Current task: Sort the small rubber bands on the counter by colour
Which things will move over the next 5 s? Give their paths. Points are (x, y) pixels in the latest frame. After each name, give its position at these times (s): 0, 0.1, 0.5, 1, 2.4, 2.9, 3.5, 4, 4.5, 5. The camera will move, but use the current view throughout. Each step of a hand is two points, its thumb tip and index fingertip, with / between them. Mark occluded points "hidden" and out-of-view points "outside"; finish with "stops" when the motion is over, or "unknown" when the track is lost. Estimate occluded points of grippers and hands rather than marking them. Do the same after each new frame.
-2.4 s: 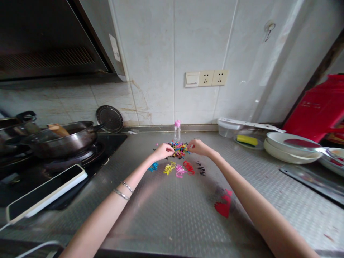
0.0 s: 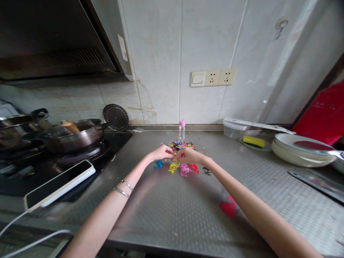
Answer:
black rubber band: hidden hidden hidden hidden (196, 158) (207, 164) hidden hidden hidden hidden
blue rubber band: hidden hidden hidden hidden (195, 149) (197, 149) (180, 154) (164, 166) (166, 169) (166, 169)
left hand: (175, 157)/(175, 159) (174, 157)/(173, 159) (171, 160)/(171, 160) (170, 158)/(172, 158) (194, 160)/(195, 162) (205, 164)/(206, 164) (161, 143)/(160, 145) (162, 145)/(161, 147) (160, 148)/(160, 149) (162, 149)/(162, 152)
right hand: (180, 160)/(178, 162) (181, 160)/(179, 162) (182, 160)/(180, 162) (194, 153)/(191, 155) (197, 149)/(195, 149) (200, 149)/(198, 149) (183, 156)/(180, 157) (165, 165)/(163, 165) (187, 150)/(184, 149) (194, 154)/(192, 153)

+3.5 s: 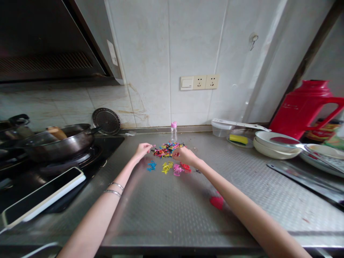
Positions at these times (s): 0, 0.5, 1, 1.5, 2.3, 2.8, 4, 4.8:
blue rubber band: (173, 156) (157, 168) (159, 172) stops
left hand: (153, 146)/(153, 148) (155, 147)/(154, 149) (153, 151)/(153, 152) (155, 152)/(155, 155) (152, 151)/(153, 152) (154, 154)/(153, 155) (195, 162)/(192, 161) (163, 148)/(162, 150)
right hand: (175, 157)/(173, 158) (158, 167)/(156, 167) (179, 151)/(176, 150) (186, 154)/(184, 154) (185, 152)/(183, 153) (160, 164)/(158, 164) (200, 156)/(197, 156) (193, 153)/(190, 152)

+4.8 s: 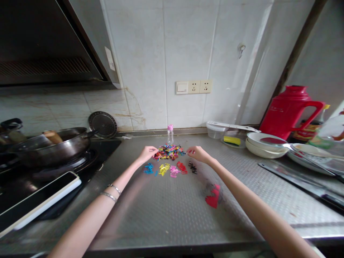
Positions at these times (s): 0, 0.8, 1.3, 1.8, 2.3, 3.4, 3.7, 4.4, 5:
blue rubber band: (185, 153) (175, 149) (153, 163) (152, 172) hidden hidden hidden hidden hidden
pink rubber band: hidden hidden hidden hidden hidden (164, 157) (155, 160) (169, 165) hidden
left hand: (160, 150)/(159, 153) (151, 155)/(150, 158) (147, 155)/(147, 157) (146, 155)/(147, 157) (147, 156)/(148, 158) (167, 160)/(167, 161) (156, 162)/(156, 164) (170, 169)/(171, 167) (165, 169)/(166, 171)
right hand: (190, 154)/(187, 154) (176, 152)/(175, 153) (154, 167)/(150, 167) (157, 174)/(150, 173) (166, 160)/(161, 161) (166, 158)/(164, 155) (175, 155)/(173, 154) (180, 157)/(177, 156) (183, 158)/(179, 158)

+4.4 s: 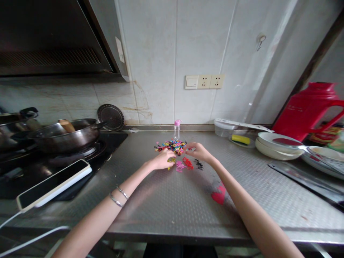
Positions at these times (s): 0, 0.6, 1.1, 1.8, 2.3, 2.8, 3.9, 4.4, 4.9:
pink rubber band: (175, 159) hidden hidden (181, 167) hidden hidden hidden hidden hidden
black rubber band: hidden hidden hidden hidden hidden hidden (154, 147) (155, 148) (170, 149)
left hand: (176, 163)/(177, 161) (171, 163)/(172, 165) (176, 163)/(176, 160) (182, 168)/(181, 168) (173, 153)/(174, 153) (151, 147)/(154, 147) (151, 149)/(154, 149) (151, 149)/(154, 149) (169, 150)/(171, 149)
right hand: (186, 152)/(183, 151) (190, 153)/(186, 153) (189, 158)/(184, 155) (190, 157)/(184, 155) (194, 151)/(190, 151) (195, 151)/(191, 150) (185, 150)/(184, 151) (191, 155)/(188, 156) (194, 152)/(191, 154)

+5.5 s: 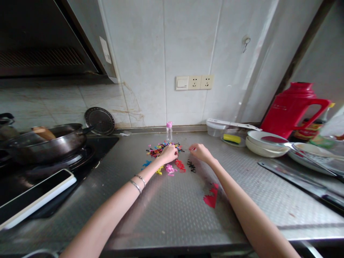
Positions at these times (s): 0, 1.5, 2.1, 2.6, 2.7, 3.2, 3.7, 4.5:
red rubber band: hidden hidden hidden hidden hidden (150, 154) (148, 153) (174, 159)
left hand: (177, 155)/(178, 156) (150, 152)/(150, 153) (152, 156)/(153, 156) (150, 155)/(151, 156) (150, 154)/(151, 156) (149, 155)/(151, 157) (148, 153)/(149, 154) (175, 160)/(175, 162)
right hand: (192, 151)/(190, 151) (193, 156)/(192, 158) (191, 155)/(189, 156) (191, 155)/(188, 156) (191, 155)/(188, 156) (191, 155)/(188, 156) (191, 155)/(188, 156) (192, 154)/(189, 154)

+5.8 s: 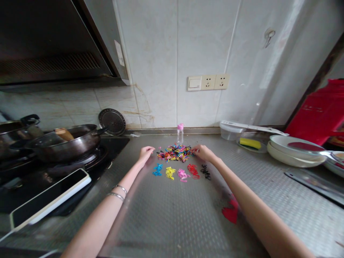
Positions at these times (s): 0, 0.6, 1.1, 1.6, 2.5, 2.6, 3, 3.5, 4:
blue rubber band: hidden (197, 149) (196, 147) (178, 150) (161, 164) (159, 168) hidden hidden hidden
left hand: (154, 149)/(155, 150) (154, 150)/(156, 150) (154, 148)/(155, 148) (177, 154)/(176, 152) (161, 164)/(160, 164) (158, 168)/(159, 166) (158, 162)/(159, 161) (156, 154)/(156, 156) (157, 153)/(156, 155)
right hand: (195, 152)/(192, 151) (198, 149)/(199, 150) (197, 146)/(197, 147) (185, 149)/(183, 150) (196, 161)/(194, 163) (197, 160)/(193, 162) (198, 155)/(193, 152) (198, 155)/(192, 152) (203, 158)/(199, 156)

